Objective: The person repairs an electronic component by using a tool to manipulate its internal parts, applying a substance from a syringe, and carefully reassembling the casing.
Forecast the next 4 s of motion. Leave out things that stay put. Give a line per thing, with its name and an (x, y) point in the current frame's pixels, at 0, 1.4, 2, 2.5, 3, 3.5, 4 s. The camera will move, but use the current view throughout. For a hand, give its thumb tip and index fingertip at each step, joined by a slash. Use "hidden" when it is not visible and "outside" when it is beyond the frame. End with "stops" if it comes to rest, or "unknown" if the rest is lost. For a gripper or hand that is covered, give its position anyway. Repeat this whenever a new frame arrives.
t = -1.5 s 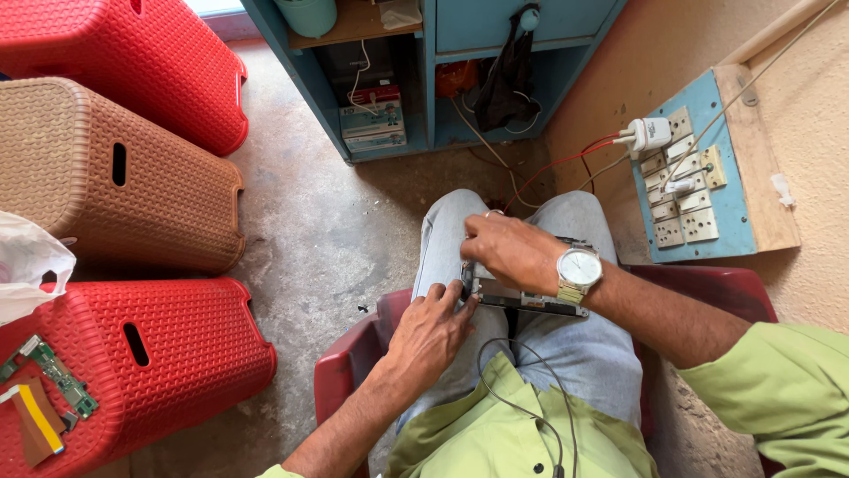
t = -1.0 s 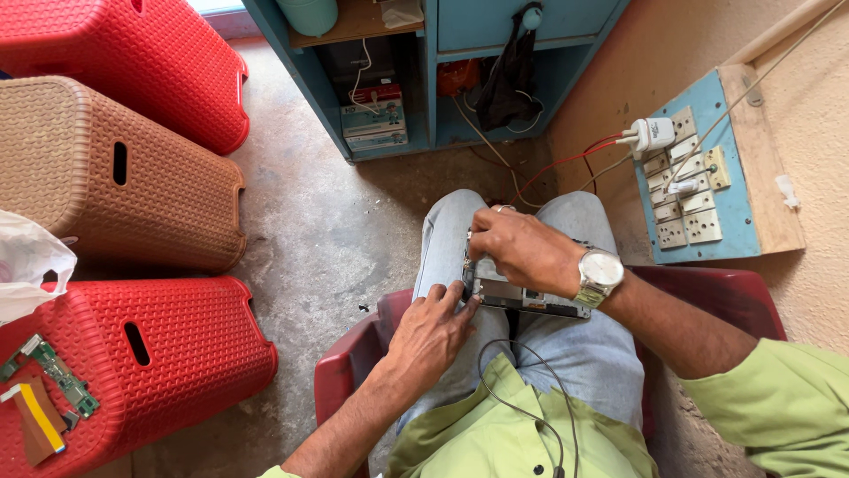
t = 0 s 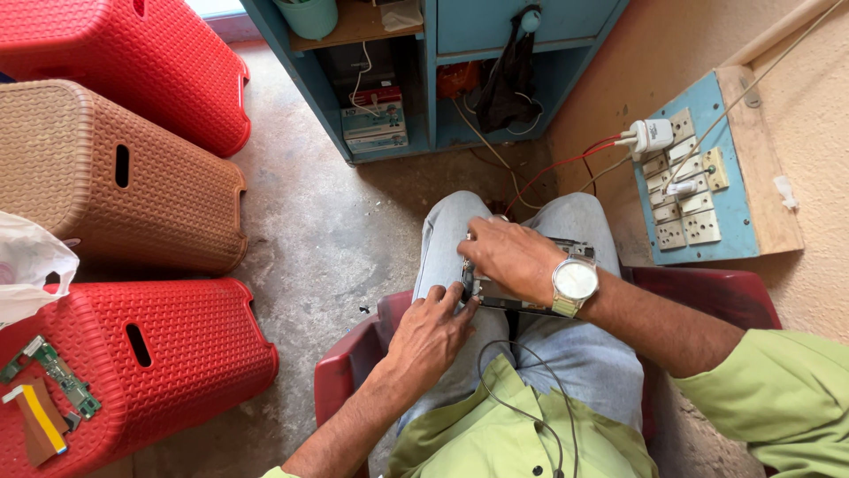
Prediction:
small silver precision screwdriver: hidden (546, 248) (589, 308) (623, 266) (557, 218) (529, 216) (525, 214)
left hand: (471, 331)/(473, 300) (486, 253)/(483, 248) unknown
right hand: (476, 272)/(475, 257) (550, 262)/(544, 240) (594, 314)/(586, 302) (618, 282)/(622, 265) (550, 223)/(555, 202) (518, 222)/(522, 205) (514, 221)/(519, 208)

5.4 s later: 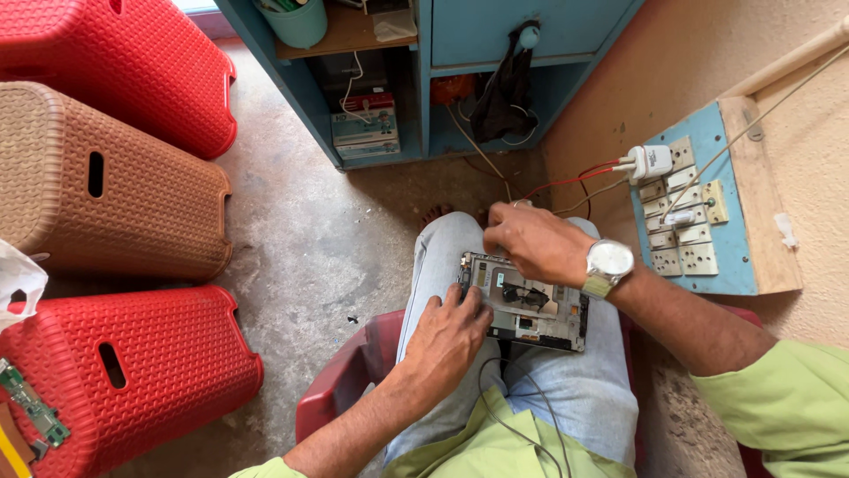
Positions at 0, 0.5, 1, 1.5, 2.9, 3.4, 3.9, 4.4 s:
small silver precision screwdriver: hidden hidden hidden hidden (538, 258) (563, 258) (577, 288) (601, 265)
left hand: (470, 334)/(478, 313) (469, 331)/(476, 313) (471, 330)/(475, 315) (471, 330)/(476, 313) (486, 306)/(478, 283) (494, 243)/(489, 241) unknown
right hand: (497, 253)/(502, 238) (499, 248)/(501, 243) (502, 251)/(499, 238) (504, 252)/(500, 239) (534, 266)/(531, 248) (562, 268)/(561, 249) (577, 299)/(574, 284) (597, 277)/(601, 261)

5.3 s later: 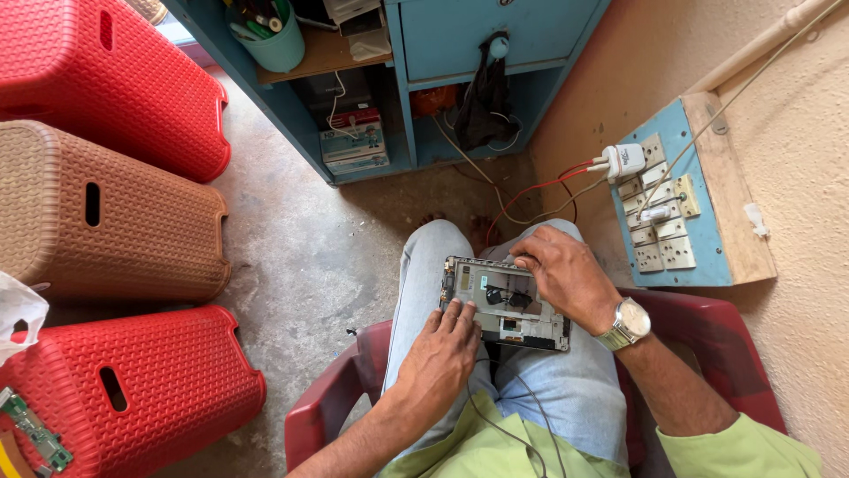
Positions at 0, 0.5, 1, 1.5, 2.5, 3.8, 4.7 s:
right hand: (516, 261)/(518, 254) (511, 258)/(510, 251) (503, 258)/(519, 256) (503, 263)/(498, 246) (506, 257)/(508, 251) (522, 257)/(508, 254) (540, 260)/(528, 256)

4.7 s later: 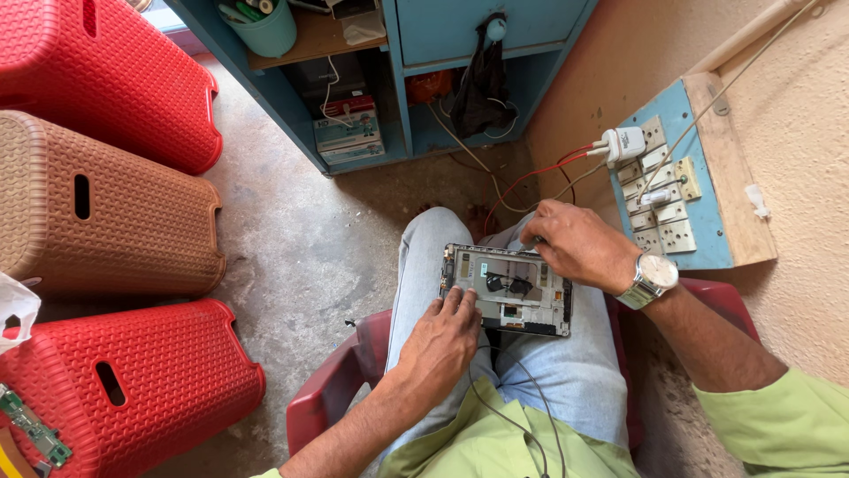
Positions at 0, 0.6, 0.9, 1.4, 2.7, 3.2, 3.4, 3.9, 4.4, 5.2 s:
small silver precision screwdriver: (528, 243) (535, 240) (536, 240) hidden hidden hidden hidden hidden (540, 243) (565, 248)
left hand: (462, 338)/(470, 305) (462, 339)/(469, 307) (463, 340)/(469, 307) (462, 339)/(469, 309) (465, 338)/(471, 307) (463, 339)/(470, 307) (464, 339)/(469, 308) (464, 341)/(470, 309) (467, 334)/(469, 312) (490, 228)/(489, 228)
right hand: (539, 246)/(527, 242) (533, 247)/(531, 236) (535, 245)/(533, 236) (528, 248)/(539, 244) (526, 244)/(540, 239) (531, 248)/(519, 244) (536, 247)/(521, 245) (533, 259)/(524, 230) (544, 249)/(535, 240) (569, 258)/(564, 238)

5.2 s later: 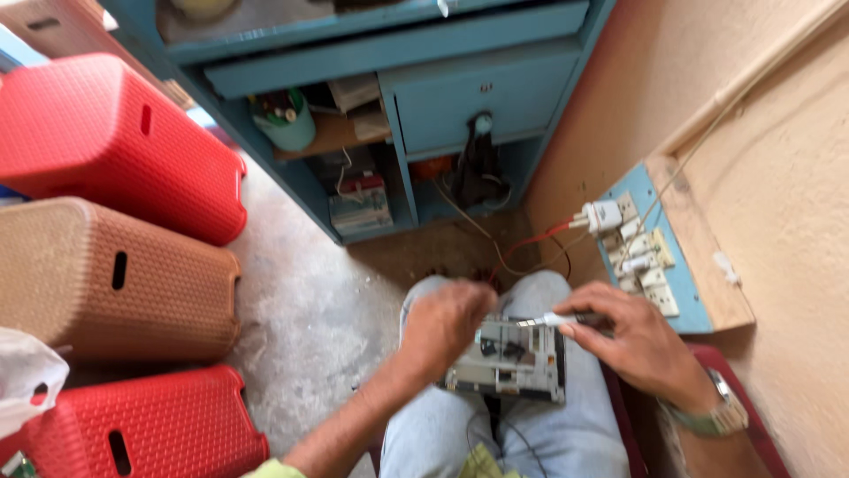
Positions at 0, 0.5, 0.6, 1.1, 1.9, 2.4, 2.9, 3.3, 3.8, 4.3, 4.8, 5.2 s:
opened tablet chassis: (501, 357) (501, 357) (501, 357) (501, 357) (514, 366) stops
small silver precision screwdriver: (560, 320) (566, 369) (572, 370) (571, 330) (485, 319) hidden hidden hidden hidden hidden hidden hidden
left hand: (489, 301)/(489, 300) outside outside (443, 220)/(435, 223) (470, 384)/(447, 335) stops
right hand: (564, 330)/(559, 311) (571, 379)/(567, 362) (576, 379)/(573, 362) (570, 342)/(574, 323) (485, 319)/(484, 311) (474, 312)/(473, 306) (466, 314)/(474, 305) (465, 318)/(473, 305) (465, 315)/(469, 313) (471, 314)/(467, 306) (471, 316)/(477, 305) (473, 316)/(467, 309)

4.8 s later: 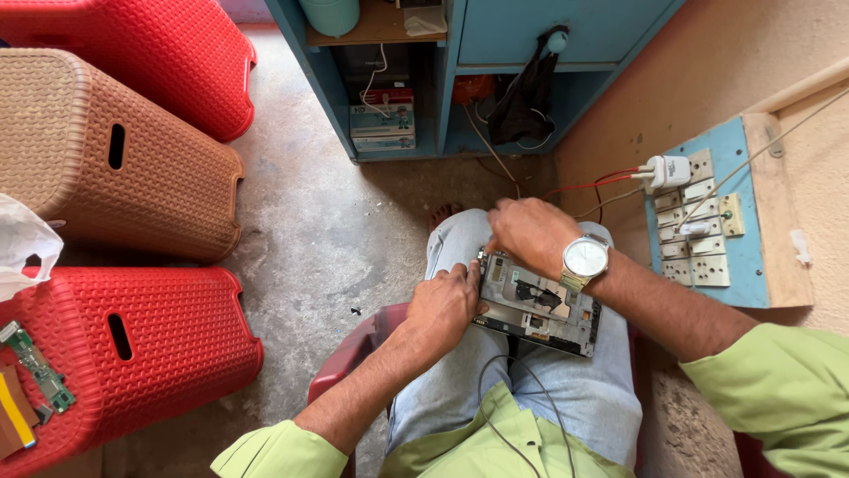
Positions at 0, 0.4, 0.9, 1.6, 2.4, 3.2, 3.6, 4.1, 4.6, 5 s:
small silver precision screwdriver: hidden hidden hidden (507, 234) (524, 249) stops
left hand: (486, 309)/(469, 263) (486, 309)/(470, 261) (486, 308)/(471, 261) (485, 309)/(471, 263) (481, 280)/(470, 261) (480, 279)/(469, 262) (480, 280)/(469, 260) (479, 280)/(468, 255) (478, 281)/(468, 252) (479, 282)/(465, 245)
right hand: (497, 244)/(503, 235) (502, 244)/(495, 237) (501, 245)/(499, 225) (513, 237)/(503, 229) (522, 249)/(520, 239) (514, 262)/(512, 245) (519, 254)/(517, 239) (519, 259)/(517, 243) stops

